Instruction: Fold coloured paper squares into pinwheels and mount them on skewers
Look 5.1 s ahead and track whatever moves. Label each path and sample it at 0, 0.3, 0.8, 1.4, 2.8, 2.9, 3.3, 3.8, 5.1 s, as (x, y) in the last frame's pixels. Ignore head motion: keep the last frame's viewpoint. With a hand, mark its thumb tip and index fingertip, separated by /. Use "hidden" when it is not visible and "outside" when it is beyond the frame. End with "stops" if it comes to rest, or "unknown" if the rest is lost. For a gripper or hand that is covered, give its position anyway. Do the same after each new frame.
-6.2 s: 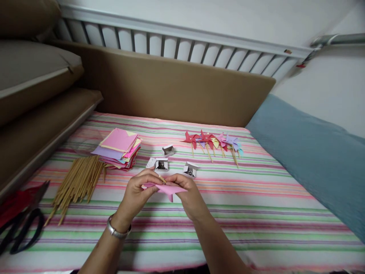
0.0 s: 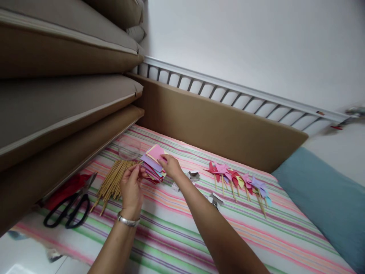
pink paper square: (156, 152) (156, 152) (156, 152) (156, 153) (156, 153) (156, 153) (159, 152) (177, 183) (181, 187)
left hand: (140, 166)/(139, 167) (141, 166)/(140, 167) (141, 166)/(141, 167) (146, 167)/(145, 167) (146, 168)/(146, 167) (147, 168)/(146, 167) (160, 171)/(164, 167) (177, 183)/(178, 177) (187, 192)/(184, 186)
right hand: (158, 161)/(160, 155) (159, 163)/(159, 157) (160, 163)/(159, 158) (164, 160)/(159, 160) (163, 164)/(158, 161) (163, 163)/(158, 162) (168, 156)/(163, 155) (189, 205)/(184, 196) (191, 204)/(188, 195)

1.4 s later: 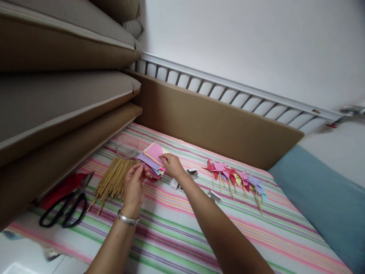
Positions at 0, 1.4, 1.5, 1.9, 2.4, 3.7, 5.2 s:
pink paper square: (155, 151) (154, 151) (154, 151) (157, 150) (175, 181) (180, 185) (185, 194)
left hand: (144, 166)/(143, 165) (145, 166)/(144, 165) (145, 166)/(144, 165) (158, 170)/(162, 165) (176, 181)/(176, 175) (186, 190)/(182, 184) (190, 195)/(187, 190)
right hand: (162, 159)/(158, 158) (162, 162)/(156, 160) (162, 161)/(156, 160) (167, 154)/(162, 154) (188, 203)/(183, 194) (189, 201)/(187, 193) (195, 198)/(195, 189)

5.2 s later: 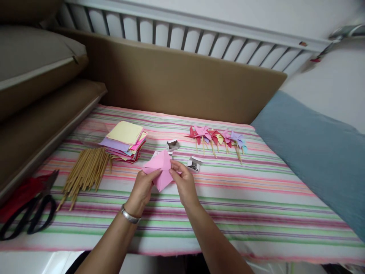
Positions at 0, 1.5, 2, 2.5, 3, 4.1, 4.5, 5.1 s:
pink paper square: (160, 168) (163, 172) (157, 168) (152, 166) (161, 167) (168, 176) (170, 172) (154, 166)
left hand: (163, 168)/(162, 163) (166, 172)/(166, 166) (160, 167)/(158, 163) (155, 165)/(153, 162) (163, 170)/(161, 166) (169, 180)/(169, 173) (169, 174)/(170, 173) (156, 166)/(154, 164)
right hand: (170, 169)/(171, 160) (172, 168)/(173, 170) (170, 174)/(166, 167) (160, 183)/(152, 179) (165, 174)/(164, 175) (169, 178)/(172, 157) (169, 171)/(174, 156) (167, 177)/(158, 173)

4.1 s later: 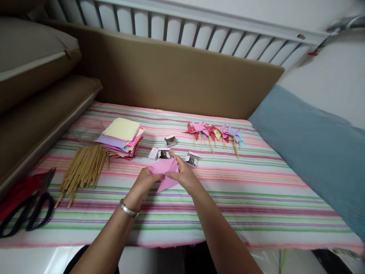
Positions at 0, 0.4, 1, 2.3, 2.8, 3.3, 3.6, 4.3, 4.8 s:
pink paper square: (165, 171) (167, 168) (151, 162) (160, 163) (168, 177) (171, 167) (166, 168) (152, 164) (158, 166)
left hand: (167, 175)/(166, 168) (166, 169)/(167, 168) (153, 162)/(151, 159) (162, 170)/(162, 168) (167, 182)/(166, 182) (167, 169)/(167, 166) (168, 169)/(167, 169) (153, 162)/(151, 164) (159, 166)/(158, 167)
right hand: (166, 173)/(169, 153) (167, 166)/(172, 152) (164, 172)/(156, 169) (164, 171)/(163, 168) (168, 179)/(166, 157) (170, 167)/(176, 151) (166, 167)/(172, 153) (169, 177)/(156, 170) (163, 173)/(161, 174)

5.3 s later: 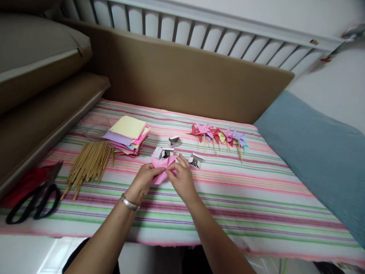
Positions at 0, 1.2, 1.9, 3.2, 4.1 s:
pink paper square: (163, 168) (170, 180) (170, 169) (161, 166) (164, 169)
left hand: (168, 168)/(165, 170) (170, 180)/(168, 181) (172, 169)/(172, 166) (166, 168)/(165, 167) (169, 171)/(169, 169)
right hand: (167, 170)/(167, 171) (172, 179)/(167, 158) (173, 166)/(179, 153) (167, 171)/(166, 173) (171, 170)/(170, 172)

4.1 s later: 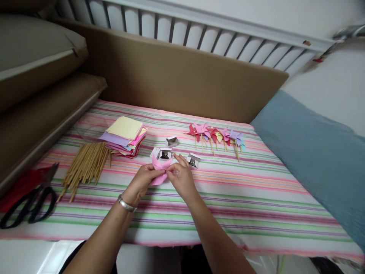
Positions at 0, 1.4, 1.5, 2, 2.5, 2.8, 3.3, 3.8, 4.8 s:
pink paper square: (161, 169) (145, 161) (146, 160) (143, 158) (146, 160) stops
small white box of thumbtacks: (193, 161) (193, 161) (193, 161) (193, 161) (193, 161) (193, 161) (193, 161) (193, 161) (171, 161)
left hand: (167, 171)/(166, 169) (146, 164)/(147, 160) (147, 163)/(148, 160) (146, 160)/(144, 158) (147, 160)/(145, 159) stops

